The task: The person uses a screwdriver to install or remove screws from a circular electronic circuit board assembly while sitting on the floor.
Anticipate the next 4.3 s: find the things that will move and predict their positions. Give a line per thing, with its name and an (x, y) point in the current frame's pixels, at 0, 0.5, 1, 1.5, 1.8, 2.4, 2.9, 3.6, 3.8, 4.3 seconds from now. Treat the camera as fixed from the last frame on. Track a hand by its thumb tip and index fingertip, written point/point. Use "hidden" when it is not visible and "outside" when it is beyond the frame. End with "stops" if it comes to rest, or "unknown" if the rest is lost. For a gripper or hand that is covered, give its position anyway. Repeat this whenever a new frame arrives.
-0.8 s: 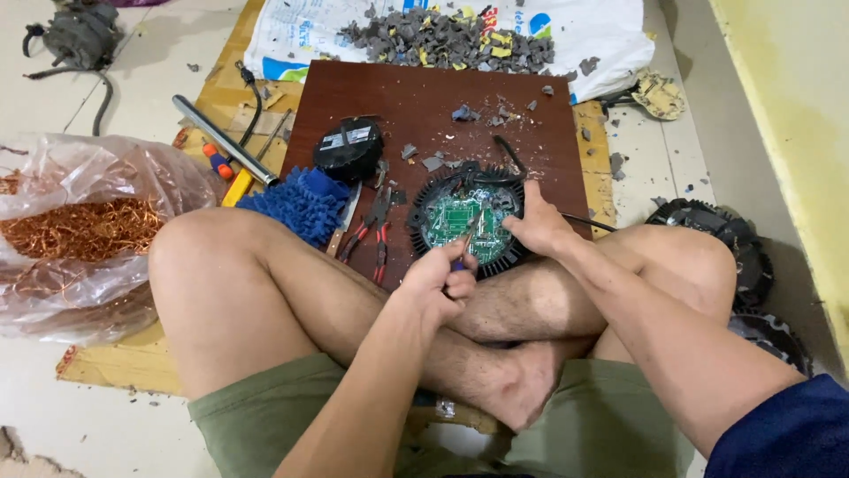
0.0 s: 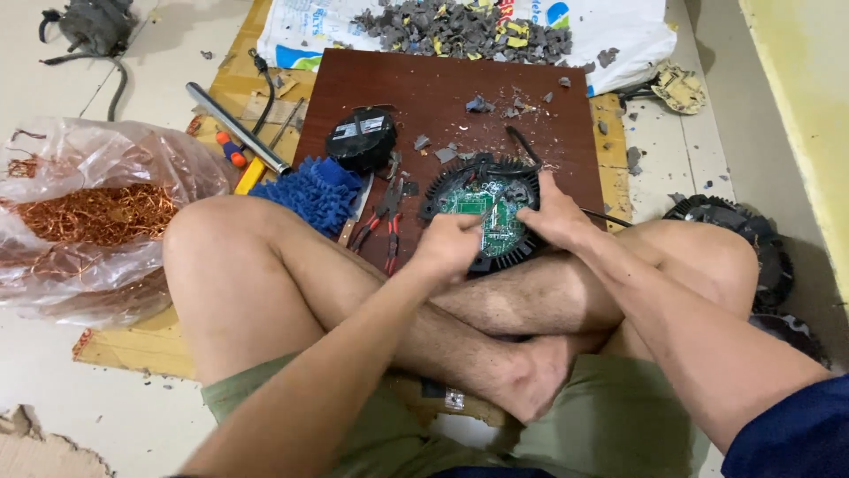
round black finned housing with green circuit board: (483, 212) (484, 211) (485, 212) (479, 214) (478, 213) (491, 209) (513, 196) (517, 198) (511, 198) (510, 192)
blue-handled screwdriver: (486, 216) (485, 219) (485, 220) (472, 244) (466, 230) (395, 217) (399, 203) (448, 228) stops
yellow and red screwdriver: (252, 174) (252, 174) (252, 174) (252, 174) (252, 174) (252, 174) (252, 174) (274, 178) (281, 179) (292, 182)
left hand: (479, 238)/(488, 229) (472, 244)/(485, 230) (475, 227)/(476, 217) (464, 237)/(469, 236) (456, 237)/(457, 226) (407, 238)/(398, 221) (407, 252)/(395, 227) (281, 178)/(276, 178) (288, 182)/(281, 183) (306, 196)/(295, 194)
right hand: (519, 209)/(537, 174) (521, 209)/(542, 174) (521, 211)/(543, 173) (513, 210)/(538, 174) (513, 209)/(530, 178) (520, 203)/(540, 195) (533, 197)/(569, 187) (552, 200)/(575, 190) (544, 200)/(567, 188) (540, 203)/(552, 188)

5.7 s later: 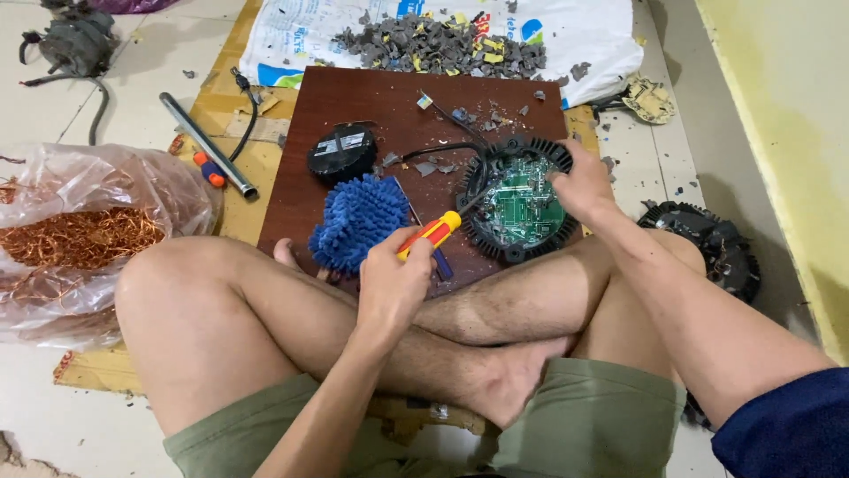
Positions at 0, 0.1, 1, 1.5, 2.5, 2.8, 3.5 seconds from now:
yellow and red screwdriver: (440, 227) (441, 228) (431, 231) (430, 236) (431, 236) (441, 229) (427, 249)
left hand: (427, 246)/(430, 234) (431, 244)/(430, 229) (413, 250)/(416, 237) (413, 256)/(416, 241) (417, 258)/(419, 242) (446, 246)/(423, 248) (431, 272)/(412, 252)
right hand: (548, 175)/(552, 147) (548, 173)/(551, 146) (548, 175)/(551, 146) (551, 175)/(555, 148) (548, 175)/(551, 150) (541, 175)/(543, 143) (532, 175)/(525, 142)

